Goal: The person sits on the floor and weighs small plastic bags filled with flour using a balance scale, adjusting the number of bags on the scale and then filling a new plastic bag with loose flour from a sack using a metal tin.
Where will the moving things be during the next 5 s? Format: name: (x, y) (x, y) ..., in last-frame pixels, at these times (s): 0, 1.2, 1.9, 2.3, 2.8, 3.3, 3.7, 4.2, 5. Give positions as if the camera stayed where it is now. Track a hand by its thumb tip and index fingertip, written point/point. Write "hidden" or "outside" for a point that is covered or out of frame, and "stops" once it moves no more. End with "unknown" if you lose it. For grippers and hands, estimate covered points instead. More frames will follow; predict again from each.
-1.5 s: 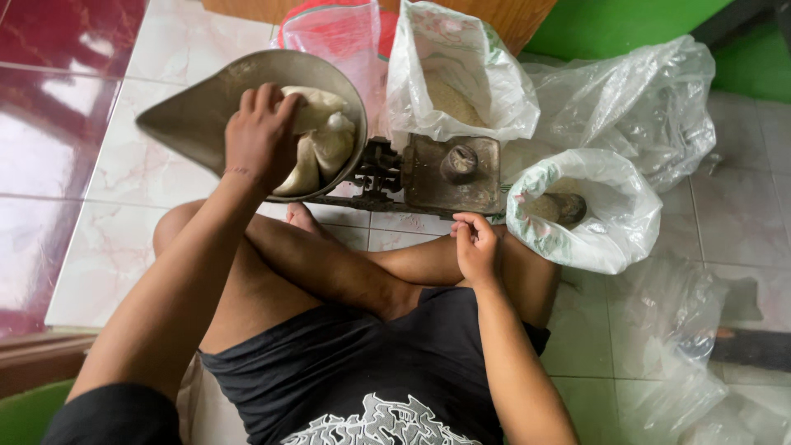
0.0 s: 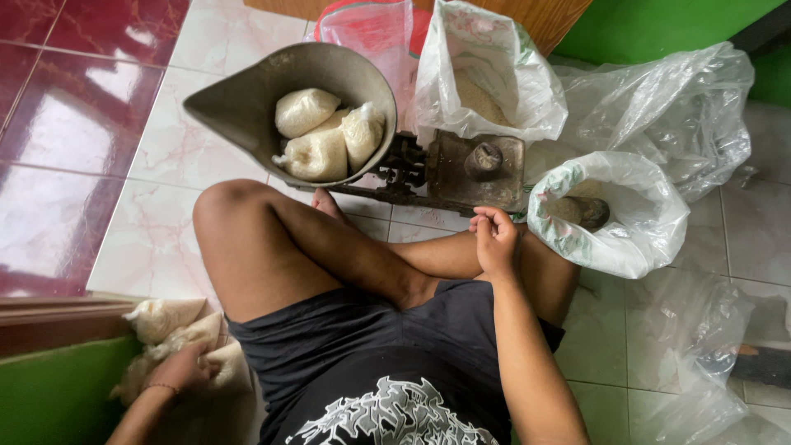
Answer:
small knotted bag of flour: (220, 365) (212, 347) (207, 341) (197, 342) (221, 335) (210, 319) (220, 334) stops
small knotted bag of flour: (361, 133) (361, 133) (361, 133) (361, 133) (361, 133) (361, 133) (361, 133) (370, 128) (366, 111)
left hand: (217, 369)/(214, 357) (232, 365)/(186, 342) (224, 356)/(191, 338) (213, 337)/(152, 335) (238, 330)/(211, 327) (220, 308)/(195, 312) (160, 238)/(155, 246) (383, 133)/(357, 111) (352, 102)/(347, 100)

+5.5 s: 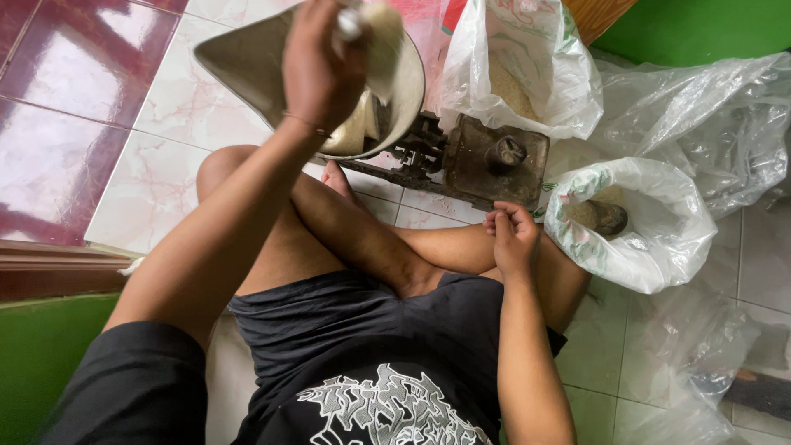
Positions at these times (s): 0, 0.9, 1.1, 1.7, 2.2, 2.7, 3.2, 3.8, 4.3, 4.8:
small knotted bag of flour: (381, 47) (214, 339) (215, 367) (189, 348) (233, 340) stops
small knotted bag of flour: (347, 132) (347, 132) (347, 132) (347, 132) (347, 132) (343, 134) (353, 110) (348, 84) (347, 86) (345, 131)
left hand: (360, 33)/(355, 16) (211, 328)/(206, 324) (218, 350)/(206, 347) (177, 351)/(170, 345) (214, 317)/(192, 326) (360, 129)/(347, 89) (358, 131)/(337, 93) (355, 105)/(332, 69) (356, 105)/(333, 70) (363, 129)/(341, 95)

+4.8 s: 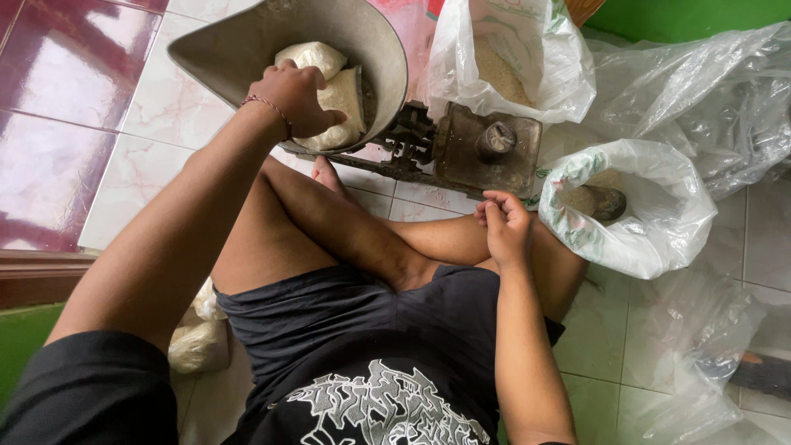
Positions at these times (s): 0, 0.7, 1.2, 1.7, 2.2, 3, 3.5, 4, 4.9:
small knotted bag of flour: (329, 124) (334, 123) (358, 158) (438, 242) (446, 224) (488, 246) (478, 262) (489, 255) (481, 258)
small knotted bag of flour: (311, 58) (311, 58) (311, 58) (311, 58) (323, 58) (415, 244) (439, 242) (452, 237) (441, 243)
left hand: (345, 121)/(322, 86) (345, 117)/(342, 108) (317, 146)/(307, 133) (372, 166)/(369, 140) (312, 60)/(306, 49) (400, 234)/(401, 219) (436, 238)/(427, 221) (361, 175)/(365, 159) (236, 86)/(270, 75)
right hand: (491, 202)/(484, 196) (491, 203)/(485, 197) (476, 216)/(477, 202) (464, 240)/(447, 227) (464, 227)/(455, 212) (508, 232)/(472, 226) (514, 246)/(491, 233) (511, 235)/(487, 223) (501, 229)/(473, 219)

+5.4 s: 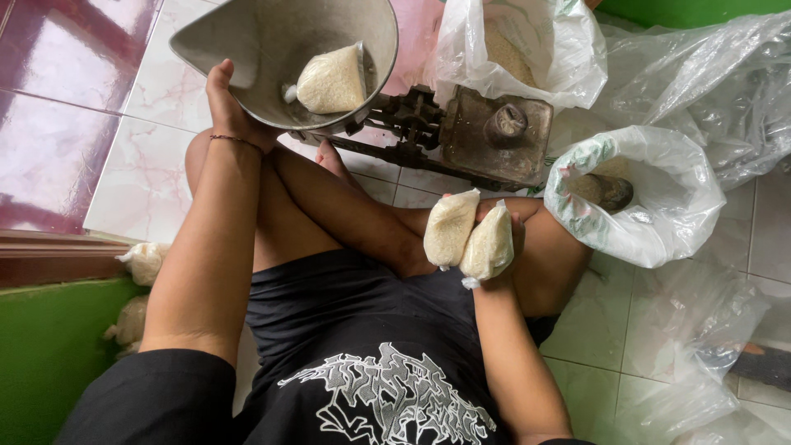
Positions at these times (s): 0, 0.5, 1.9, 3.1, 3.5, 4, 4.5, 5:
small knotted bag of flour: (487, 245) (485, 245) (479, 245) (457, 234) (432, 213) (317, 44) (362, 70) (362, 70)
small knotted bag of flour: (450, 229) (448, 230) (443, 229) (429, 211) (409, 235) (278, 37) (299, 79) (299, 79)
left hand: (231, 63)/(268, 55) (236, 66)/(267, 57) (225, 56)/(252, 51) (477, 280)/(440, 209) (420, 205)/(418, 195) (290, 6)/(286, 11) (349, 144)/(351, 143) (418, 260)/(426, 244)
right hand: (507, 210)/(478, 201) (506, 208)/(476, 199) (501, 203)/(468, 194) (486, 220)/(447, 194) (518, 229)/(463, 194) (515, 219)/(476, 188) (493, 213)/(462, 190) (415, 247)/(401, 224)

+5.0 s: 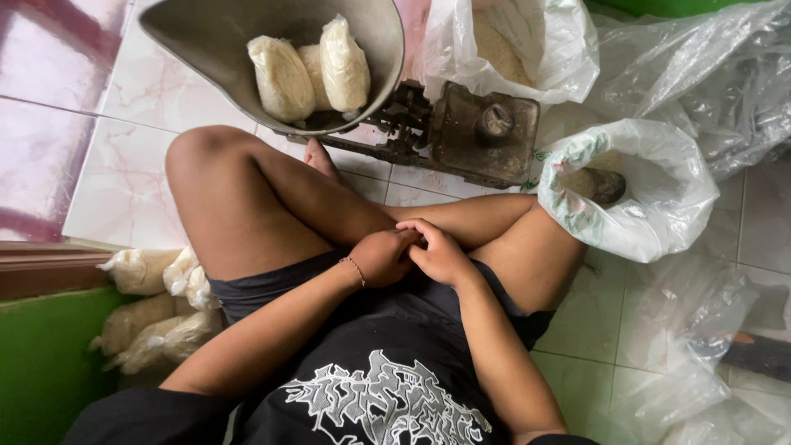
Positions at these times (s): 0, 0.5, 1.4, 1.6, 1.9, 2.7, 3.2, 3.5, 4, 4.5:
small knotted bag of flour: (282, 79) (282, 79) (195, 54) (95, 200) (173, 404) (134, 402) (148, 397) (149, 397) (149, 396) (153, 404)
left hand: (412, 262)/(419, 244) (417, 256)/(420, 242) (185, 35)/outside (91, 203)/(88, 149) (186, 358)/(204, 334) (188, 377)/(166, 367) (149, 390)/(152, 384) (152, 400)/(158, 374) (139, 401)/(143, 387) (175, 385)/(160, 381)
right hand: (408, 248)/(393, 225) (399, 241)/(393, 219) (397, 262)/(382, 241) (398, 261)/(382, 239) (389, 264)/(374, 239) (394, 267)/(379, 244) stops

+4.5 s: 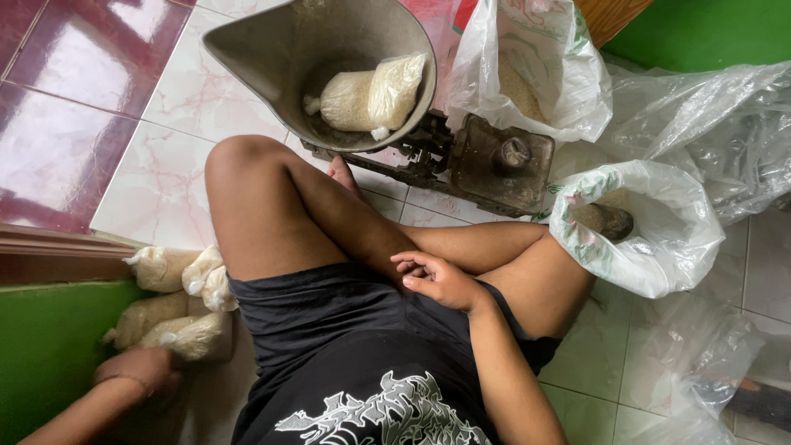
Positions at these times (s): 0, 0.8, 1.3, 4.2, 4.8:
small knotted bag of flour: (394, 93) (399, 91) (273, 85) hidden hidden
metal tin can: (607, 222) (607, 222) (607, 222) (603, 216) (633, 214)
left hand: (177, 382)/(162, 377) (391, 97)/(388, 74) (230, 120)/(242, 77) (214, 191)/(205, 191) (457, 272)/(448, 262)
right hand: (406, 282)/(393, 261) (410, 281)/(397, 261) (410, 283)/(397, 262) (591, 211)/(605, 214) (611, 232)/(626, 212)

